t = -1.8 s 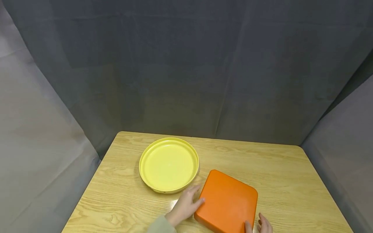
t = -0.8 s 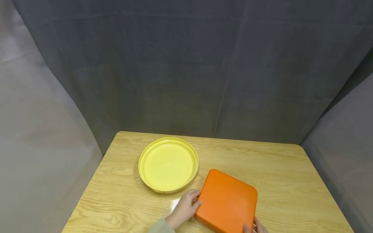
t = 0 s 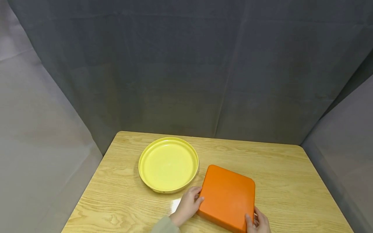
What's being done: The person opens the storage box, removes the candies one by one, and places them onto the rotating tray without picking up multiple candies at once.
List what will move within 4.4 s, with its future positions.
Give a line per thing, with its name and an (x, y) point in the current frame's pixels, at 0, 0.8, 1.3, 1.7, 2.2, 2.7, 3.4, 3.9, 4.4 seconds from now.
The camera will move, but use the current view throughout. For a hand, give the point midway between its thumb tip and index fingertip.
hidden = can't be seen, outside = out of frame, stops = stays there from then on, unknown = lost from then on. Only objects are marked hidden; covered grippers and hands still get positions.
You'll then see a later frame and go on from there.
orange square storage box: (227, 201) (228, 190) (227, 184) (228, 181) (227, 177) stops
orange square lid: (228, 195) (228, 185) (228, 179) (228, 176) (228, 172) stops
left hand: (208, 190) (210, 183) (211, 178) (212, 175) (212, 172) (212, 171) (212, 170) (214, 166) (215, 166)
right hand: (255, 208) (255, 192) (255, 184) (254, 181) (253, 176) (253, 175) (253, 174) (251, 166) (249, 165)

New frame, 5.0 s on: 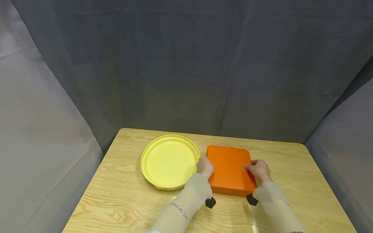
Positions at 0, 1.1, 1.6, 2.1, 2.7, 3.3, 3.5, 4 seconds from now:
orange square lid: (230, 168) (230, 167) (230, 166) (231, 167) (231, 167) (232, 168) (233, 167) (238, 166)
right hand: (252, 163) (251, 163) (251, 162) (252, 163) (254, 165) (254, 165) (255, 164) (261, 164)

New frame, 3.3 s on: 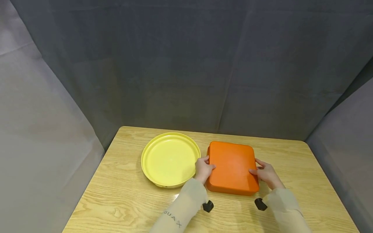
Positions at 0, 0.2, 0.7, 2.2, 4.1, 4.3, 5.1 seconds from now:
orange square lid: (233, 166) (234, 165) (239, 165) (280, 177) (285, 192) stops
left hand: (217, 159) (217, 159) (221, 160) (260, 177) (274, 201) (273, 201) (270, 203)

